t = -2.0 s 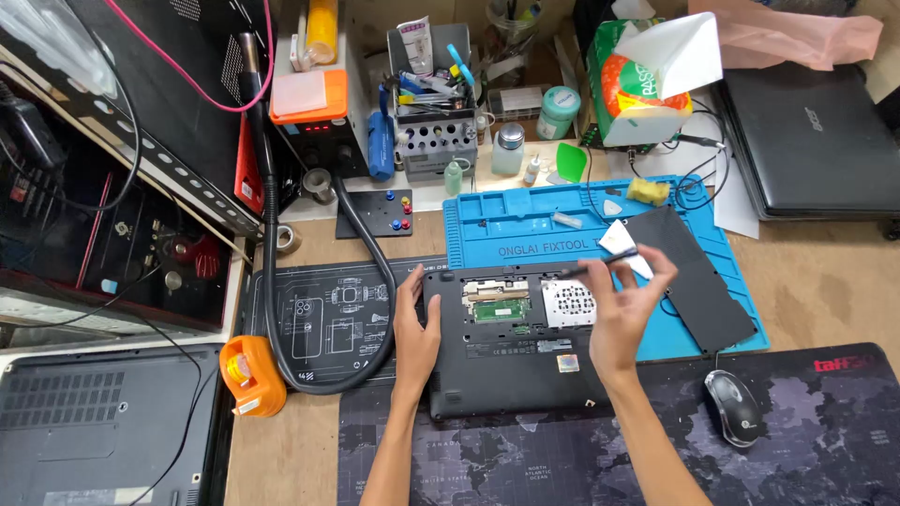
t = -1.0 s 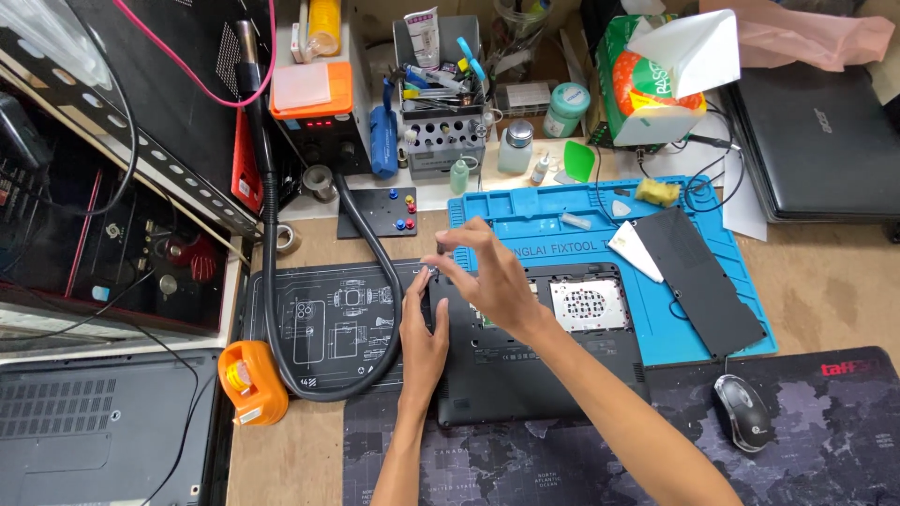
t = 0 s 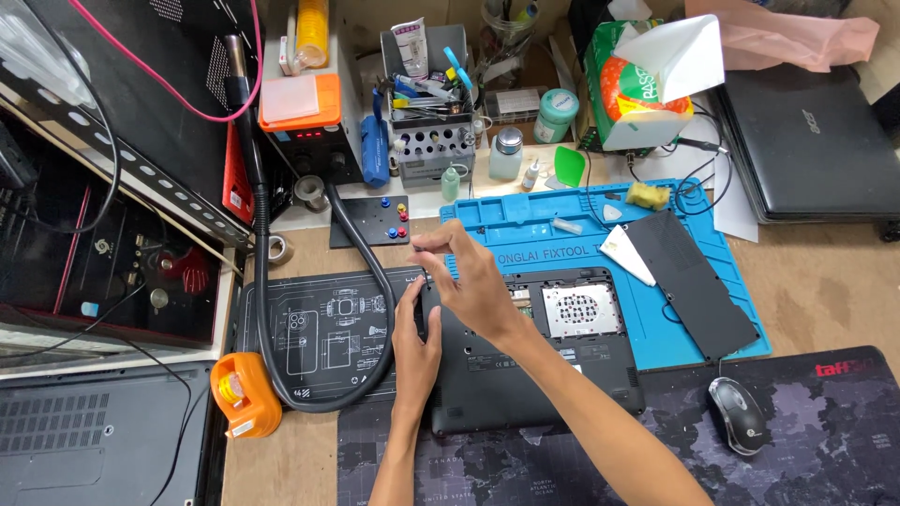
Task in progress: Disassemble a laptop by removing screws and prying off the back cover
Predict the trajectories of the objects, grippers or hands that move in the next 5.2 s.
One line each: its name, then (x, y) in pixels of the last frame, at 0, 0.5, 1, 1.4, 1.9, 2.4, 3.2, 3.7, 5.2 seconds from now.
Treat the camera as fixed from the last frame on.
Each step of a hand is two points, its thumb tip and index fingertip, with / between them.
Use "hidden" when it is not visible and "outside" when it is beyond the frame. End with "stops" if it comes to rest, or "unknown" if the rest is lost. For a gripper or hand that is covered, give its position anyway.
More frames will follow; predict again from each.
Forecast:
black upside-down laptop: (532, 350) (532, 350) (532, 350) (532, 350) (532, 350) (532, 350) (527, 356) (513, 352) (502, 359)
black precision screwdriver: (425, 259) (419, 254) (415, 258) (414, 258) (413, 258) (472, 245) (629, 361) (614, 345) (592, 331)
left hand: (435, 311)/(420, 278) (434, 312)/(421, 279) (433, 310)/(419, 280) (433, 311)/(419, 281) (430, 314)/(419, 280) (433, 313)/(423, 281) (440, 362)/(427, 330) (443, 385)/(431, 349) (461, 375)/(460, 346)
right hand: (418, 256)/(420, 247) (414, 254)/(412, 246) (404, 262)/(405, 253) (402, 264)/(407, 252) (406, 266)/(403, 255) (463, 249)/(461, 233) (614, 322)/(611, 353) (590, 291)/(605, 322) (625, 304)/(609, 300)

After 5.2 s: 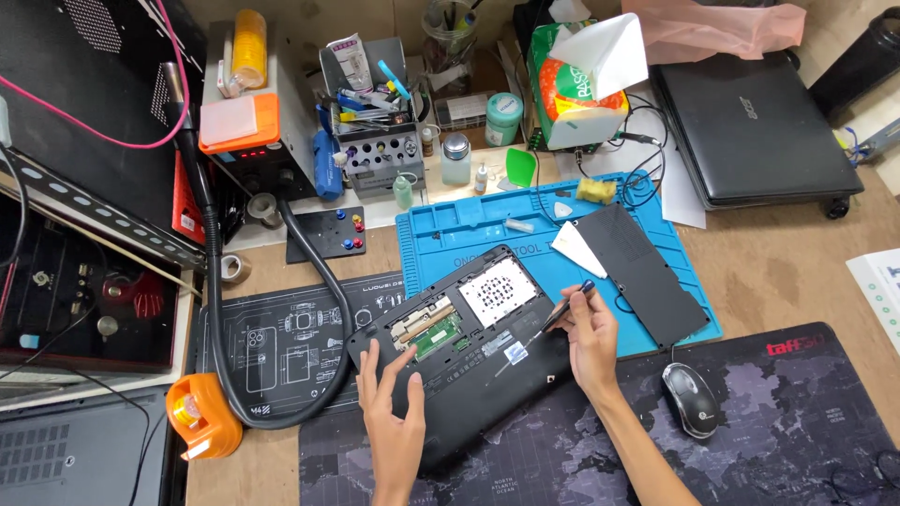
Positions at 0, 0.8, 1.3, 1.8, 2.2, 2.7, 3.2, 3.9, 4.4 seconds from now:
black precision screwdriver: (548, 325) (549, 335) (549, 336) (552, 338) (553, 334) (554, 336) (558, 327) (512, 311) (512, 319)
left hand: (416, 377)/(417, 349) (423, 374)/(426, 348) (426, 368)/(427, 343) (422, 261)/(425, 251) (431, 244)/(431, 236) (433, 242)/(429, 243) (425, 260)/(425, 263) (431, 345)/(433, 346) (432, 350)/(436, 348)
right hand: (577, 296)/(563, 293) (582, 305)/(570, 305) (584, 304)/(571, 305) (587, 307)/(576, 308) (586, 305)/(574, 306) (587, 306)/(575, 306) (591, 303)/(580, 303) (553, 300)/(547, 293) (549, 307)/(543, 302)

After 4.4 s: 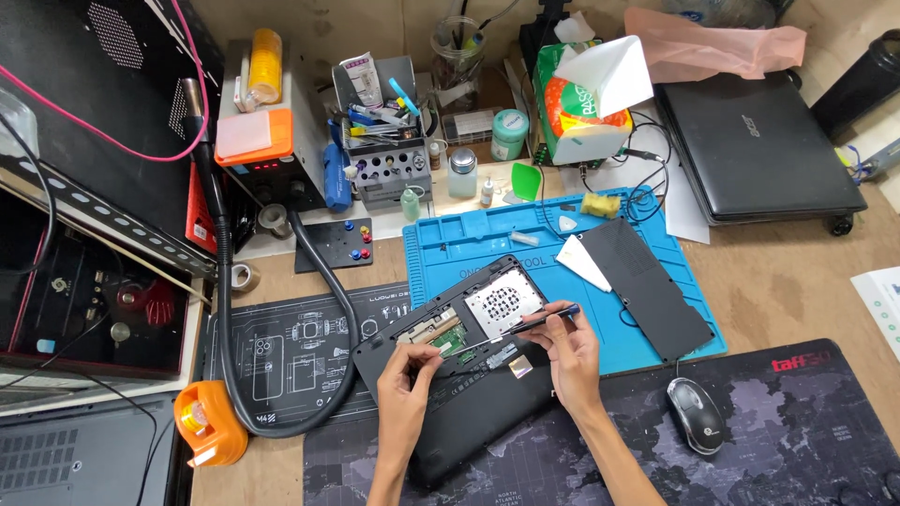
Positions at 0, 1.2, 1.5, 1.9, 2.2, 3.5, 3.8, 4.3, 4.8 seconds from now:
black precision screwdriver: (516, 329) (519, 331) (522, 331) (521, 332) (521, 331) (675, 337) (683, 341) (681, 341) (687, 356)
left hand: (436, 358)/(441, 357) (447, 367)/(454, 362) (452, 370)/(458, 362) (456, 370)/(460, 358) (463, 375)/(460, 356) (551, 371)/(548, 347) (560, 370)/(558, 341) stops
right hand: (553, 318)/(546, 312) (542, 321)/(548, 308) (541, 322)/(551, 311) (541, 321)/(549, 311) (541, 321)/(550, 310) (711, 331)/(761, 333) (714, 338)/(770, 340) (707, 338)/(763, 342) (712, 359)/(772, 370)

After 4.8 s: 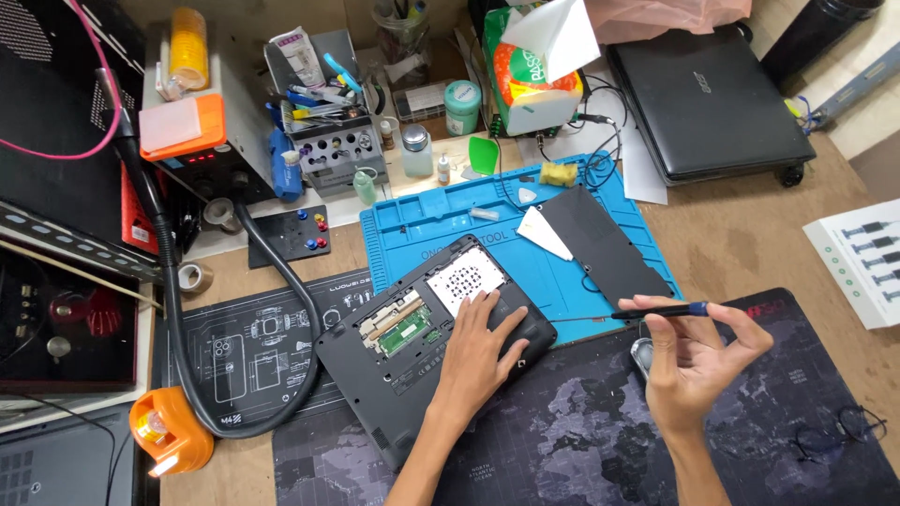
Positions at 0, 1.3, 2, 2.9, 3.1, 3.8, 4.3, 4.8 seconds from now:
black precision screwdriver: (630, 315) (611, 324) (597, 322) (597, 329) (597, 325) (602, 301) (522, 295) (521, 304)
left hand: (525, 340)/(523, 309) (547, 349)/(535, 306) (546, 353)/(533, 306) (546, 351)/(533, 307) (546, 352)/(532, 307) (486, 367)/(483, 365) (371, 379)/(369, 373) (347, 383)/(341, 363)
right hand: (655, 315)/(707, 320) (588, 332)/(630, 322) (608, 330)/(622, 319) (598, 335)/(630, 324) (600, 331)/(629, 320) (595, 308)/(590, 294) (523, 297)/(528, 327) (505, 298)/(515, 328)

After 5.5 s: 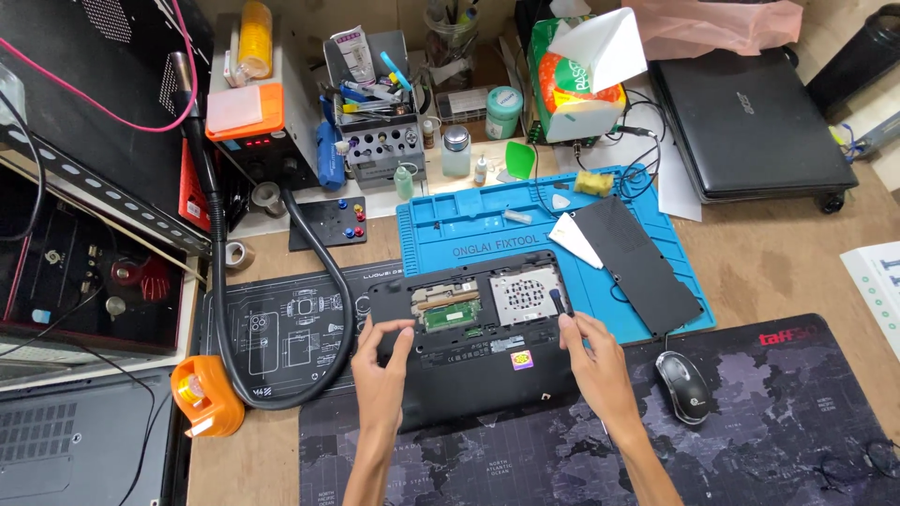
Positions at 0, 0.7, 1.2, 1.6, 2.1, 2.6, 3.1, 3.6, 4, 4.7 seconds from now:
black precision screwdriver: (570, 326) (586, 350) (547, 316) (537, 270) (416, 196) (372, 166) (352, 156) hidden hidden hidden
left hand: (410, 330)/(415, 326) (413, 331)/(422, 319) (396, 314)/(398, 292) (392, 265)/(403, 253) (389, 269)/(403, 262) (387, 267)/(404, 261) (388, 266)/(404, 262) (388, 269)/(405, 262) (406, 273)/(418, 268) (444, 293)/(445, 272)
right hand: (564, 322)/(570, 356) (580, 328)/(578, 364) (553, 281)/(540, 276) (554, 263)/(565, 237) (421, 205)/(443, 189) (368, 180)/(360, 176) (357, 167)/(345, 163) (436, 298)/(429, 270) (453, 330)/(452, 291) (468, 313)/(457, 291)

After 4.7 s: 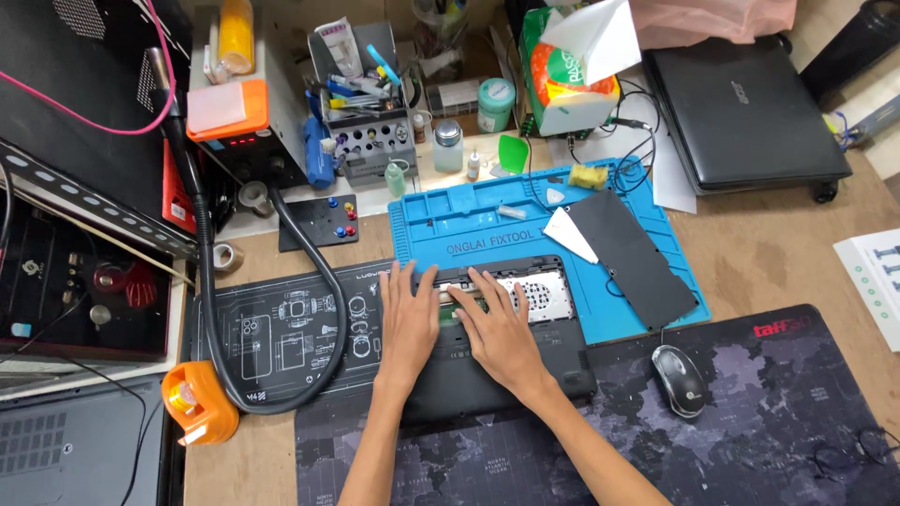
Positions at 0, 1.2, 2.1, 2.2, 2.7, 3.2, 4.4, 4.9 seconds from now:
black plastic cover panel: (631, 261) (628, 259) (569, 277) (551, 273) (497, 295) stops
left hand: (436, 292)/(436, 270) (436, 316)/(441, 280) (432, 319)/(436, 293) (430, 327)/(429, 299) (416, 342)/(407, 311) (416, 341)/(408, 310) (422, 344)/(422, 319) (425, 343)/(420, 317)
right hand: (461, 312)/(449, 290) (602, 279)/(637, 242) (560, 290)/(576, 239) (541, 285)/(555, 237) (472, 316)/(477, 263) (469, 325)/(472, 272) stops

